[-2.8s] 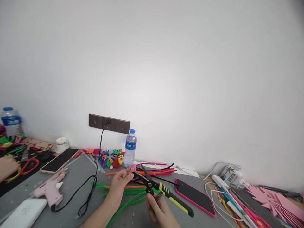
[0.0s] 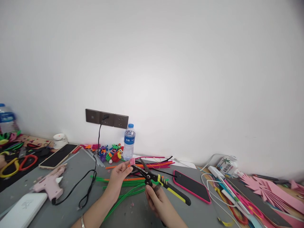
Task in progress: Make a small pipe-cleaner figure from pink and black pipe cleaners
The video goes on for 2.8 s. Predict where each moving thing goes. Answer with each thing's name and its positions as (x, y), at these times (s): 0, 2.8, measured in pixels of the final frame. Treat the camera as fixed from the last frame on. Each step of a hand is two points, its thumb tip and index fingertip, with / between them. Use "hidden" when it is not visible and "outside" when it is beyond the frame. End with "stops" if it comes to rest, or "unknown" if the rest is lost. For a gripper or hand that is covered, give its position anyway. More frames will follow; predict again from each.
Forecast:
small pink pipe-cleaner piece: (132, 162) (125, 157)
left hand: (132, 166)/(122, 174) (127, 162)/(122, 162)

